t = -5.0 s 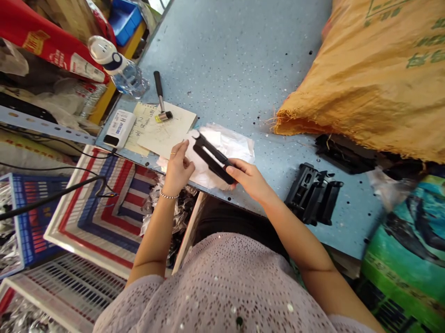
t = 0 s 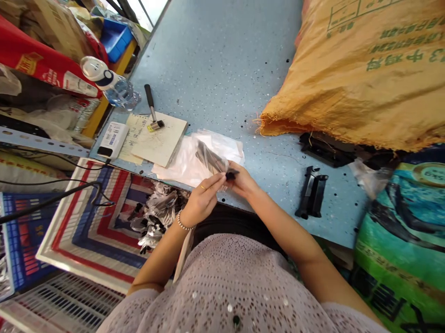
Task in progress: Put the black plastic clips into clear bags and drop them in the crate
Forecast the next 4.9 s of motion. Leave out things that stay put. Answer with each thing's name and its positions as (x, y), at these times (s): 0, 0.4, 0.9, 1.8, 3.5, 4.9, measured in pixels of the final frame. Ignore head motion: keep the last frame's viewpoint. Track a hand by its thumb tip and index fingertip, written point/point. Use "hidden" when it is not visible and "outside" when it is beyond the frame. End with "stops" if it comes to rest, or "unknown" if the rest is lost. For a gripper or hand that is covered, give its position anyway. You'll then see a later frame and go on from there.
black plastic clip: (214, 162) (166, 206) hidden hidden hidden hidden
black plastic clip: (311, 193) (311, 193) (308, 193) (204, 149) hidden hidden
clear plastic bag: (211, 159) (159, 199) hidden hidden hidden hidden
left hand: (213, 190)/(226, 175) (174, 222)/(179, 213) (183, 203)/(181, 203) (196, 162)/(185, 162) unknown
right hand: (220, 167)/(215, 163) (228, 208)/(215, 200) (312, 202)/(311, 197) (206, 157)/(206, 160) (233, 194)/(230, 190) (274, 185)/(273, 189)

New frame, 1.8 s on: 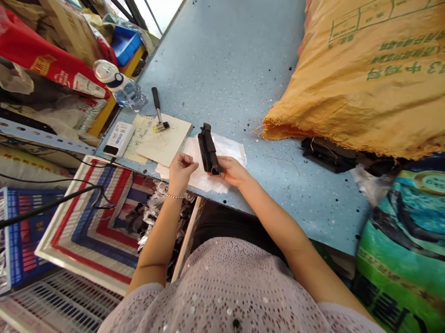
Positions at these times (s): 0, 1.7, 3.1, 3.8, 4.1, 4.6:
black plastic clip: hidden hidden (272, 172) (285, 193) (290, 193) (302, 193)
black plastic clip: hidden hidden hidden (308, 175) (282, 188) (261, 167)
right hand: (209, 158)/(209, 161) (234, 195)/(232, 191) (275, 188)/(274, 192) (316, 199)/(320, 186) (304, 176)/(298, 175) (305, 170)/(298, 176)

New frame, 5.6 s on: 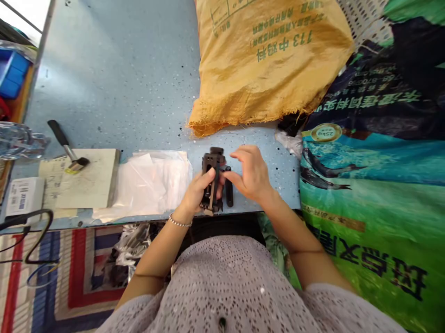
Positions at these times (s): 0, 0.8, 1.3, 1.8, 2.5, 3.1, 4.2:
black plastic clip: (212, 179) (198, 179) (202, 177) (195, 188) stops
black plastic clip: hidden (289, 118) (281, 123) (209, 181) (183, 182) (215, 192) (215, 192)
black plastic clip: hidden hidden hidden (287, 134) (282, 138) (219, 176) (198, 183)
left hand: (213, 166)/(223, 169) (201, 180)/(186, 160) (208, 180)/(198, 160) (213, 167)/(218, 169) (186, 172)/(186, 167) (217, 176)/(220, 166) (206, 182)/(215, 180)
right hand: (225, 170)/(226, 162) (292, 123)/(297, 117) (266, 129)/(276, 120) (220, 180)/(224, 173) (266, 146)/(271, 140) (234, 202)/(228, 181) (231, 181)/(216, 173)

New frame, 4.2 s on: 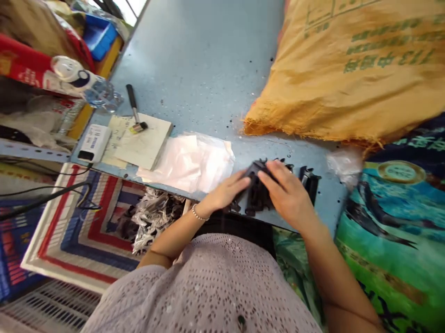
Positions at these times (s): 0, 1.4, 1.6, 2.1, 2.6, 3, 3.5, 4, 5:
black plastic clip: (257, 198) (257, 198) (257, 198) (257, 198) (239, 185) (224, 181) (185, 149) (189, 150) (185, 183)
black plastic clip: (251, 176) (180, 171) (179, 184) (129, 232) hidden hidden hidden hidden hidden
clear plastic bag: hidden (178, 167) (173, 163) (142, 215) hidden hidden hidden hidden hidden
clear plastic bag: hidden hidden hidden hidden (181, 159) (189, 158) (178, 163) (176, 163) (173, 156)
left hand: (249, 178)/(254, 180) (166, 176)/(175, 163) (165, 179)/(168, 158) (138, 237)/(148, 229) (162, 208)/(160, 211) (186, 153)/(186, 155) (179, 165)/(165, 164) (159, 170)/(166, 158) (166, 169)/(162, 147)
right hand: (272, 186)/(261, 173) (196, 185)/(197, 190) (198, 191)/(203, 197) (230, 195)/(230, 197) (252, 178)/(234, 174) (244, 178)/(241, 176) (190, 164)/(191, 167) (195, 166)/(194, 165) (196, 194)/(196, 197)

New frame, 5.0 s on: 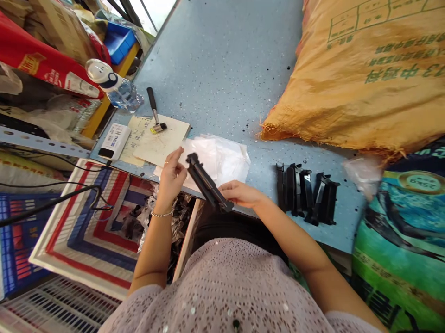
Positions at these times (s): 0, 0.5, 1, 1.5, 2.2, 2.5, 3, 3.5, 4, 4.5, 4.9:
black plastic clip: (305, 192) (305, 192) (305, 192) (305, 192) (305, 192) (305, 192) (305, 192) (305, 192) (305, 192) (289, 186) (230, 149)
black plastic clip: (286, 187) (286, 187) (286, 187) (286, 187) (266, 180) (237, 157) (214, 145) (210, 166) (155, 218) hidden hidden
black plastic clip: (208, 183) (214, 190) (190, 171) (207, 204) hidden hidden hidden hidden hidden hidden hidden
clear plastic bag: (193, 156) (191, 158) (187, 164) (188, 192) hidden hidden hidden hidden hidden hidden hidden
clear plastic bag: hidden hidden hidden hidden (199, 162) (206, 157) (199, 159) (206, 161) (156, 207) hidden hidden
left hand: (186, 169)/(184, 148) (190, 177)/(186, 155) (188, 192)/(198, 170) (185, 220)/(201, 212) (169, 205)/(168, 206) (208, 167)/(208, 168) (194, 163)/(196, 161) (205, 186)/(219, 171) (153, 225)/(155, 211) (182, 203)/(180, 204) (206, 161)/(206, 163)
right hand: (217, 194)/(215, 198) (218, 202)/(214, 204) (196, 182)/(204, 185) (206, 208)/(202, 206) (277, 188)/(276, 175) (248, 167)/(241, 166) (215, 156)/(215, 157) (218, 172)/(217, 178) (275, 187)/(267, 182) (295, 192)/(293, 183) (229, 159)/(225, 155)

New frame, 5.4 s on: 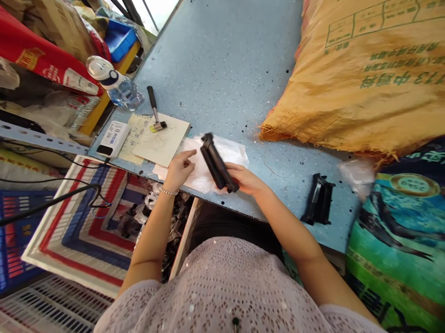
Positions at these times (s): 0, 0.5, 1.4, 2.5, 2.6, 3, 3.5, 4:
black plastic clip: (319, 199) (319, 199) (318, 201) (208, 153) (208, 153) (207, 154) (215, 161) (206, 164)
black plastic clip: (218, 164) (210, 182) hidden hidden hidden hidden hidden hidden
left hand: (191, 164)/(195, 151) (189, 183)/(196, 162) (174, 209)/(166, 211) (180, 162)/(185, 160) (176, 163)/(185, 159) (191, 163)/(192, 153) (185, 159)/(187, 153) (204, 187)/(217, 168)
right hand: (221, 170)/(215, 168) (213, 181)/(210, 170) (321, 211)/(324, 209) (211, 163)/(209, 158) (212, 164)/(209, 158) (209, 163)/(206, 163) (218, 171)/(212, 167) (209, 170)/(208, 166)

